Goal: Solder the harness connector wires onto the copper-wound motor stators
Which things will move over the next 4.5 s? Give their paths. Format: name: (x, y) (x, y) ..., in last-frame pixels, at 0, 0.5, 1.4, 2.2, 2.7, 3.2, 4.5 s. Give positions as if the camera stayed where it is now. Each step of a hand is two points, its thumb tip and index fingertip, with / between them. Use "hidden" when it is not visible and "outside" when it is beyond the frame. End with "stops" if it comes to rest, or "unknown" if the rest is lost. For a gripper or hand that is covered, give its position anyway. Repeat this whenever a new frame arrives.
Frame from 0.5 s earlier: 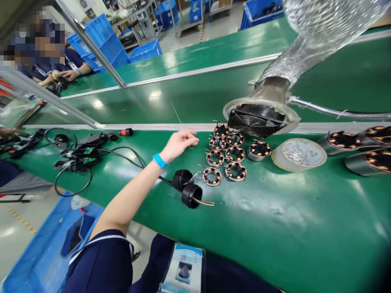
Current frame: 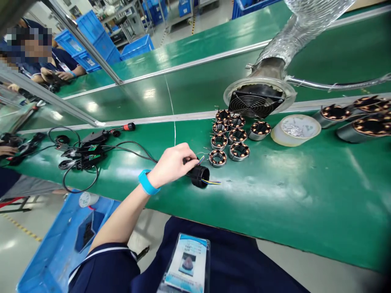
black round connector cap with wires: (188, 165) (191, 161) (193, 157) (185, 162) (193, 163) (193, 167) (194, 149)
grey soldering iron: hidden (307, 203) (217, 170) (213, 174) (224, 174) (222, 171) (245, 169)
thin silver solder wire: (174, 122) (181, 115) (177, 123) (173, 129) (176, 129) (181, 121) (181, 113)
left hand: (198, 161)/(196, 161) (198, 160)/(199, 163) (196, 164)/(200, 161) (196, 156)/(196, 158) (200, 158)/(199, 162) (203, 163)/(201, 165) (200, 147)/(200, 151)

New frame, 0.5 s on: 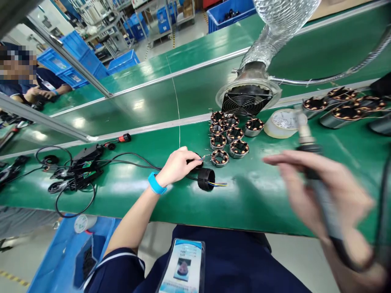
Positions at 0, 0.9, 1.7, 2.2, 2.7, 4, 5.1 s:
black round connector cap with wires: (194, 164) (195, 160) (188, 166) (196, 167) (197, 170) (194, 153) (194, 153)
grey soldering iron: (319, 187) (224, 168) (221, 174) (232, 172) (229, 169) (251, 164) (254, 163)
thin silver solder wire: (179, 120) (175, 129) (173, 134) (175, 134) (180, 126) (178, 119) (178, 120)
left hand: (202, 162)/(203, 165) (201, 166)/(204, 163) (200, 158)/(199, 160) (204, 160)/(203, 164) (207, 164)/(206, 167) (201, 149)/(201, 153) (202, 149)/(202, 153)
right hand: (260, 168)/(265, 154) (203, 161)/(210, 151) (203, 162)/(207, 151) (212, 159)/(212, 153) (207, 161)/(209, 151) (230, 150)/(218, 151) (232, 149)/(222, 150)

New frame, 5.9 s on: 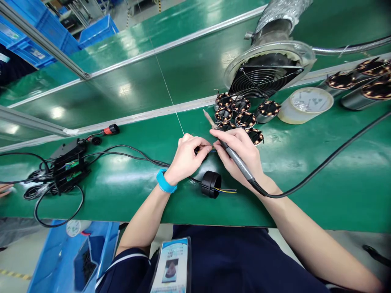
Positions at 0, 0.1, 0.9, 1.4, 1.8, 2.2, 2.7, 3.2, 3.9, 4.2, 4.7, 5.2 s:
black round connector cap with wires: (199, 152) (199, 153) (200, 158) (199, 153) (199, 153) (199, 153) (199, 153) (199, 153) (199, 153) (199, 153) (200, 157) (202, 167)
grey soldering iron: (237, 160) (240, 162) (247, 160) (246, 157) (285, 177) (282, 173) (287, 171) (280, 170) (239, 161) (235, 161) (238, 167) (235, 171)
thin silver solder wire: (175, 110) (176, 110) (177, 113) (177, 113) (176, 114) (177, 113) (177, 113) (177, 113) (177, 113) (176, 111) (179, 113) (183, 115)
right hand: (220, 144)/(210, 132) (221, 145)/(211, 133) (223, 146)/(218, 132) (224, 144)/(224, 128) (251, 155)/(242, 155) (247, 154)/(238, 154) (251, 153)/(240, 152) (249, 151)/(242, 144) (221, 148)/(219, 128) (221, 147)/(212, 133) (223, 153)/(216, 140) (222, 158)/(213, 144)

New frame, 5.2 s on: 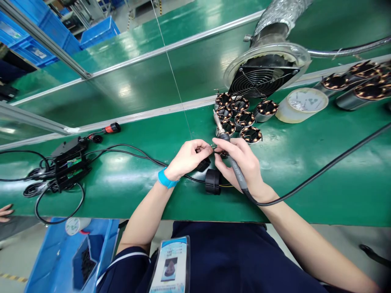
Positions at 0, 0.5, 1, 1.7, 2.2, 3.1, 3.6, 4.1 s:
grey soldering iron: (235, 166) (244, 164) (246, 168) (278, 197) (275, 192) (254, 169) (237, 162) (244, 168)
thin silver solder wire: (184, 113) (185, 113) (191, 112) (190, 114) (190, 114) (194, 113) (190, 106) (176, 96)
left hand: (216, 148)/(212, 154) (217, 147)/(211, 153) (219, 149)/(214, 154) (220, 148)/(213, 153) (220, 148)/(214, 153) (220, 148)/(214, 154) (212, 149)/(207, 154) (199, 129)/(203, 130)
right hand: (222, 154)/(214, 140) (226, 148)/(225, 134) (229, 156)/(233, 138) (253, 173)/(238, 170) (250, 169)/(237, 167) (235, 156)/(236, 141) (222, 155)/(222, 136) (222, 160)/(228, 139)

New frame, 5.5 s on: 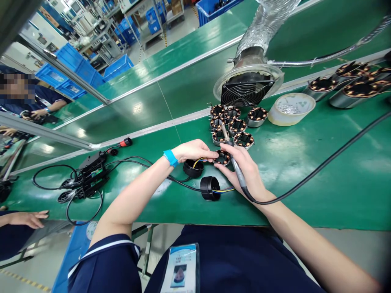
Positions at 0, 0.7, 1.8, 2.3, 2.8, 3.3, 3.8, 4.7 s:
black round connector cap with wires: (193, 168) (192, 168) (191, 167) (191, 167) (176, 145) (180, 146) stops
black round connector cap with wires: (210, 188) (210, 188) (210, 188) (210, 188) (210, 188) (213, 181) (210, 176) (204, 167)
grey soldering iron: (236, 168) (236, 167) (237, 169) (238, 169) (263, 159) (264, 160) (266, 169) (250, 172)
copper-wound motor stator: (222, 158) (221, 157) (220, 158) (220, 158) (192, 131) (191, 126) stops
copper-wound motor stator: (243, 140) (243, 140) (243, 140) (243, 140) (242, 140) (248, 143) (243, 152) (225, 154)
thin silver solder wire: (173, 120) (173, 120) (173, 120) (173, 120) (185, 135) (196, 149) (191, 129) (165, 130)
left hand: (224, 157)/(210, 163) (213, 159)/(205, 163) (214, 166)/(203, 166) (210, 159)/(204, 165) (184, 132)/(180, 133) (236, 201)/(228, 202) (225, 186)/(219, 187) (218, 171)/(219, 169)
right hand: (219, 162)/(220, 145) (219, 163)/(221, 144) (218, 164)/(220, 145) (217, 165)/(221, 145) (248, 150)/(248, 132) (246, 152)/(246, 135) (244, 159)/(244, 141) (222, 163)/(225, 146)

